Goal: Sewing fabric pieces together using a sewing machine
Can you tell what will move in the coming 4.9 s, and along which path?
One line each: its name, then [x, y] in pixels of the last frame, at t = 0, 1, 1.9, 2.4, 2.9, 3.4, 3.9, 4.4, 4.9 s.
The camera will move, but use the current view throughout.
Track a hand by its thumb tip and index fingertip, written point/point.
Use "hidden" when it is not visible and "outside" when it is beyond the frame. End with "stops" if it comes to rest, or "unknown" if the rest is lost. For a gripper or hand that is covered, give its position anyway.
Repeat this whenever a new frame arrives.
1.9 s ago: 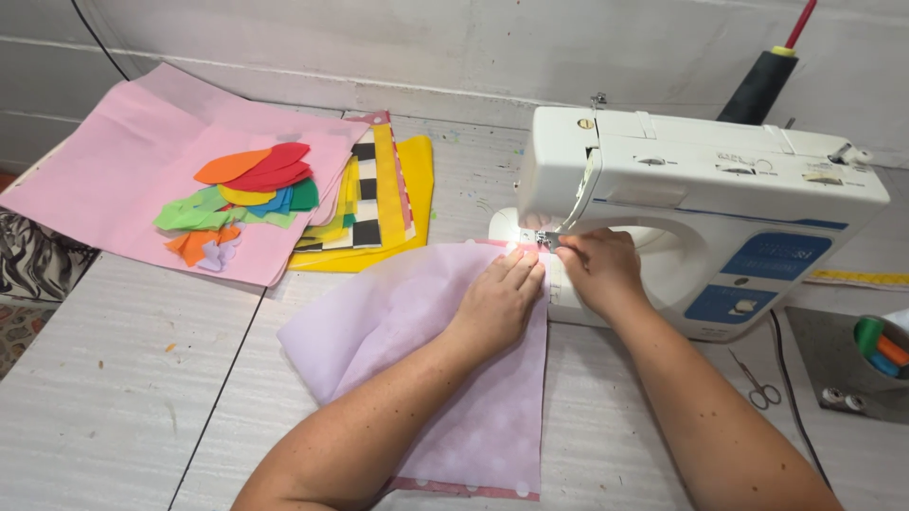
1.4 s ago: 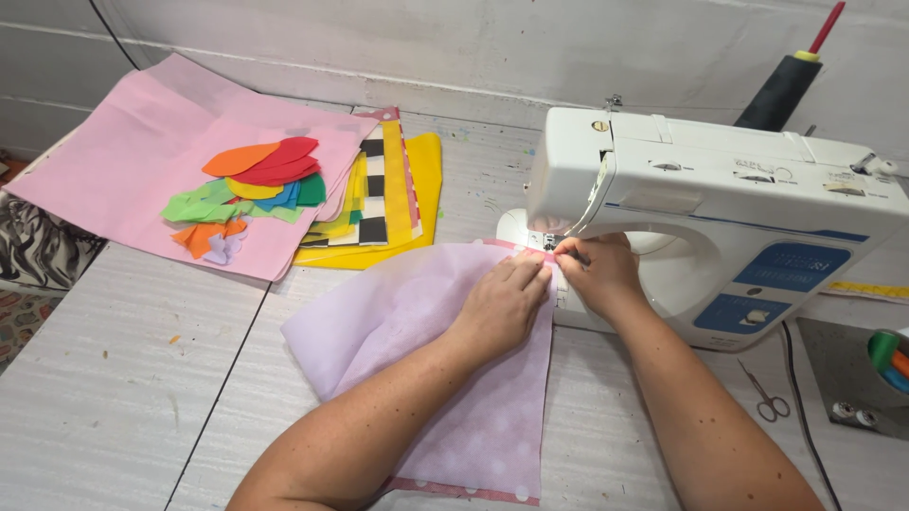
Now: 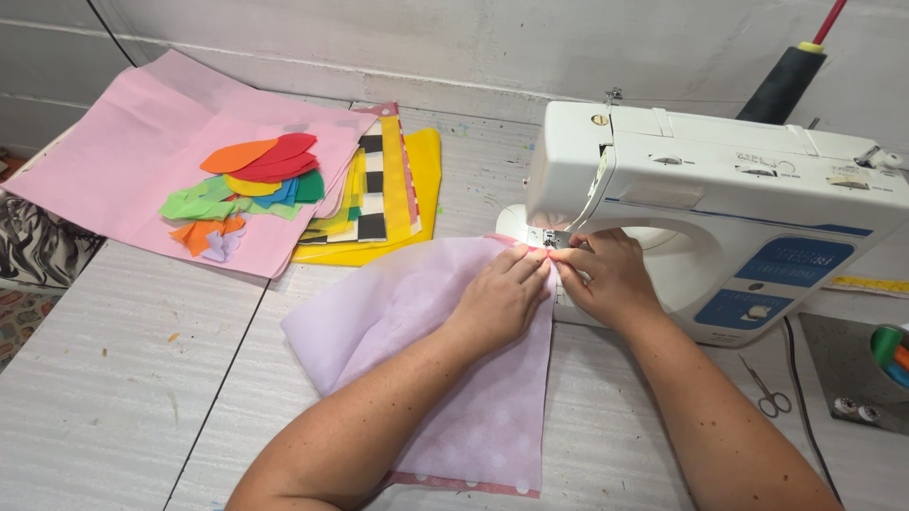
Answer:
lilac fabric layered over pink polka-dot fabric: [435, 358] [433, 344] [435, 338] stops
left hand: [552, 290]/[551, 261] [563, 308]/[545, 253] [559, 299]/[545, 247] stops
right hand: [560, 264]/[560, 260] [556, 276]/[550, 260] [555, 266]/[554, 249] [585, 240]/[588, 260] [591, 218]/[585, 237] [610, 258]/[600, 270] [611, 223]/[596, 234] [579, 326]/[568, 327] [522, 410]/[521, 415]

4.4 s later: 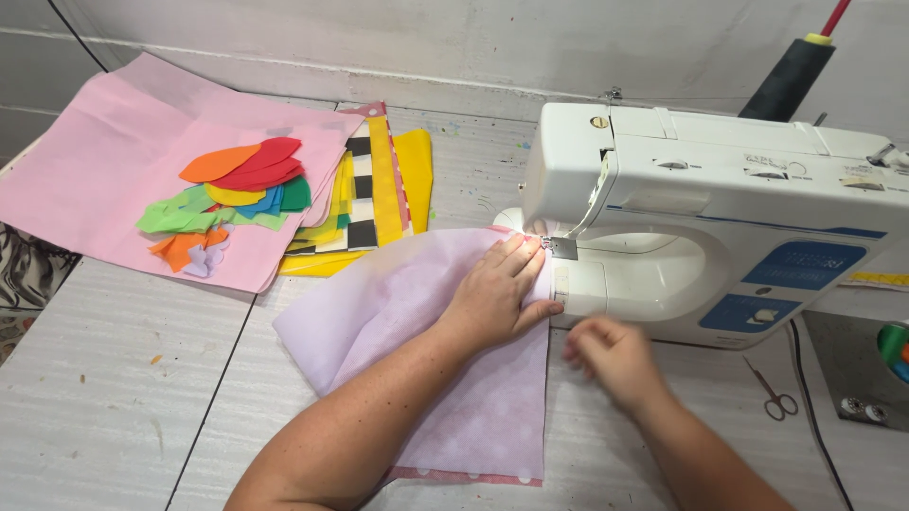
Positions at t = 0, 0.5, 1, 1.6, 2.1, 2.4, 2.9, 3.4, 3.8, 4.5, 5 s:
right hand: [582, 335]/[569, 336] [525, 425]/[524, 429] [792, 316]/[795, 308] [844, 250]/[820, 254] [861, 295]/[848, 300] [751, 333]/[755, 321] [750, 334]/[750, 324] [755, 334]/[750, 329] [749, 333]/[747, 330] [553, 379]/[545, 351] [523, 450]/[513, 449]

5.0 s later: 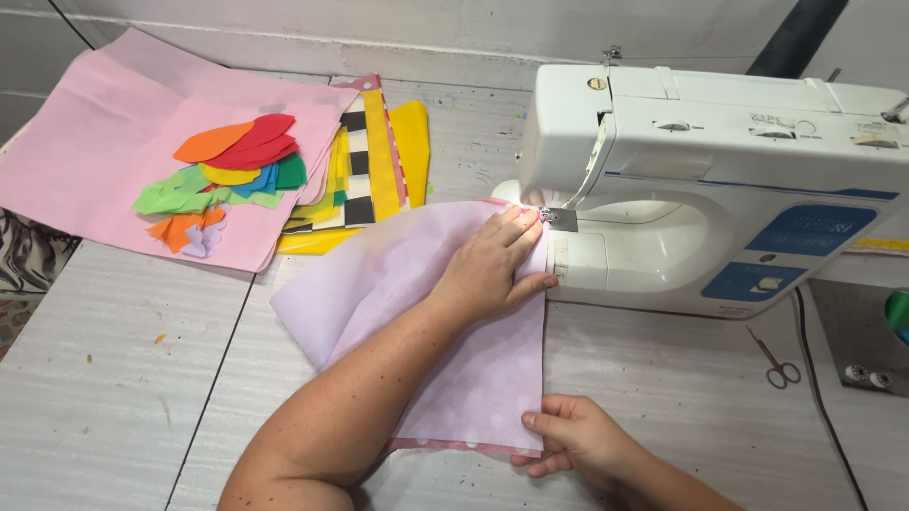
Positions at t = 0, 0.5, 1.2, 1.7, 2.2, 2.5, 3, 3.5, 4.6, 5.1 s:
lilac fabric layered over pink polka-dot fabric: [430, 322] [431, 327] [432, 325] [431, 326] [432, 326] [433, 324] [432, 318] [433, 313] [433, 301] [431, 297]
left hand: [554, 280]/[540, 223] [555, 280]/[541, 223] [554, 279]/[542, 222] [556, 280]/[542, 222] [556, 281]/[543, 220] [556, 280]/[542, 217] [555, 274]/[540, 215] [553, 269]/[539, 212] [549, 260]/[525, 247] [520, 256]/[524, 256]
right hand: [523, 420]/[514, 419] [520, 442]/[522, 451] [521, 443]/[523, 453] [521, 443]/[522, 452] [517, 444]/[517, 452] [517, 443]/[519, 450] [517, 436]/[519, 444] [518, 430]/[520, 436] [518, 412]/[520, 419] [517, 402]/[519, 408]

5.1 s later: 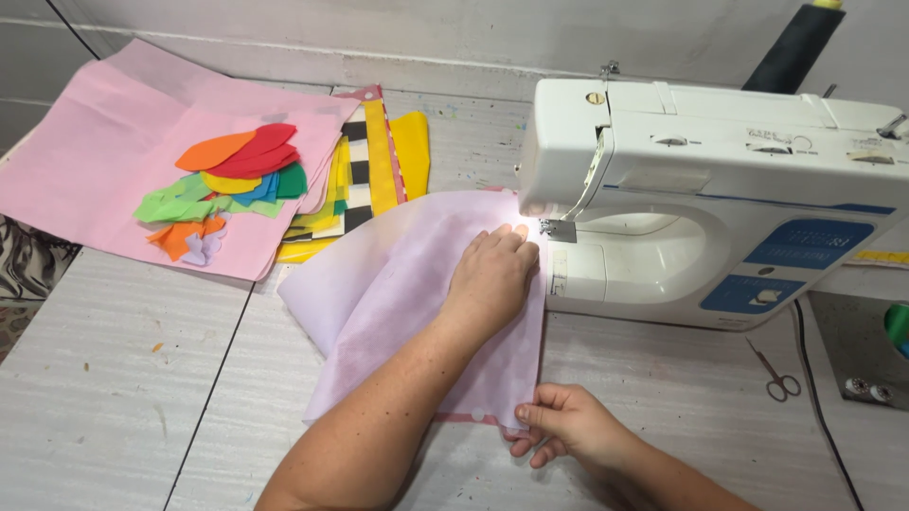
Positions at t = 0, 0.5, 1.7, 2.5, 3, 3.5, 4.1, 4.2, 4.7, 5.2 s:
lilac fabric layered over pink polka-dot fabric: [430, 307] [432, 303] [434, 296] [437, 296] [446, 296] [451, 289] [438, 294] [436, 294] [431, 296] [429, 296]
yellow fabric strap: [882, 257] [882, 257] [882, 257] outside [851, 263] [765, 266] [632, 297] [632, 300] [630, 303] [619, 301]
left hand: [519, 266]/[523, 267] [520, 278]/[531, 264] [532, 288]/[545, 258] [542, 293]/[542, 256] [558, 297]/[557, 261] [550, 276]/[559, 246] [577, 323]/[546, 253] [563, 323]/[544, 262] [544, 281]/[528, 291] [533, 281]/[527, 282]
right hand: [515, 414]/[518, 420] [519, 408]/[520, 415] [520, 394]/[518, 398] [845, 239]/[827, 245] unknown

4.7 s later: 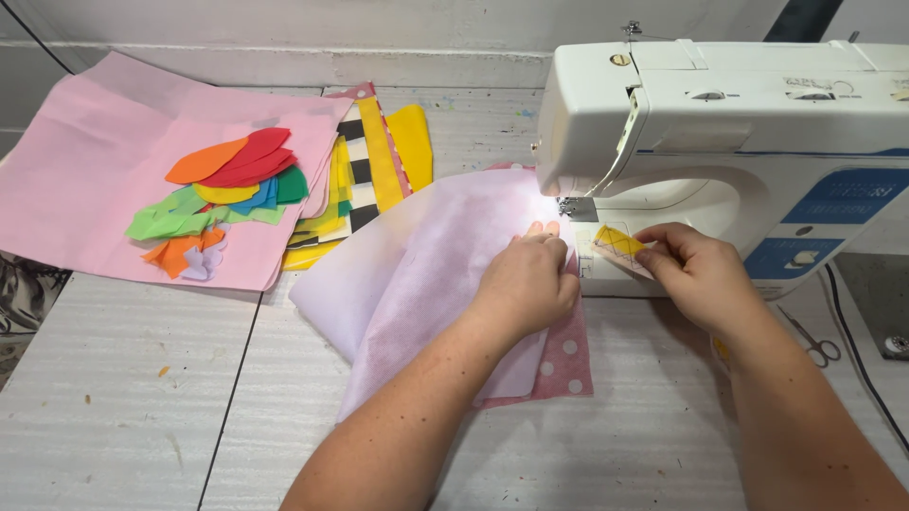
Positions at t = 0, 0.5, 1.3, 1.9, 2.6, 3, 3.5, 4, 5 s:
yellow fabric strap: [668, 275] [659, 274] [684, 302] [673, 294] [675, 294] [676, 295] [669, 278] [664, 266] [639, 263]
left hand: [570, 263]/[553, 276] [559, 264]/[551, 267] [557, 257]/[556, 256] [567, 263]/[565, 262] [573, 277]/[565, 271] [573, 279]/[564, 268] [569, 278]/[562, 271] [566, 265]/[558, 260] [565, 263]/[560, 262]
right hand: [645, 253]/[636, 240] [613, 294]/[621, 262] [585, 240]/[585, 230] [586, 225]/[583, 221] [591, 233]/[585, 223] [593, 231]/[586, 220] [629, 233]/[620, 222] [603, 241]/[602, 247] [586, 216]/[595, 228]

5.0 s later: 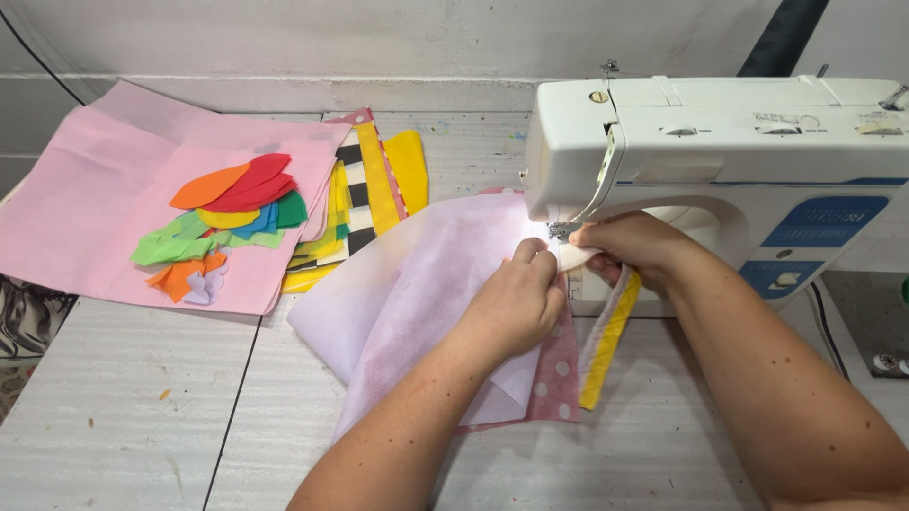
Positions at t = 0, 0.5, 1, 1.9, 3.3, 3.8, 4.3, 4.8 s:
yellow fabric strap: [626, 287] [625, 279] [622, 278] [643, 271] [638, 262] [637, 262] [609, 356] [631, 372]
left hand: [555, 287]/[551, 284] [559, 293]/[554, 289] [561, 302]/[557, 293] [564, 305]/[561, 296] [541, 302]/[565, 264] [548, 298]/[564, 265] [555, 300]/[561, 272] [562, 295]/[558, 261]
right hand: [576, 240]/[585, 251] [580, 239]/[587, 251] [582, 236]/[585, 253] [591, 213]/[620, 224] [541, 373]/[555, 392] [547, 376]/[556, 388] [574, 279]/[563, 247] [571, 281]/[563, 246]

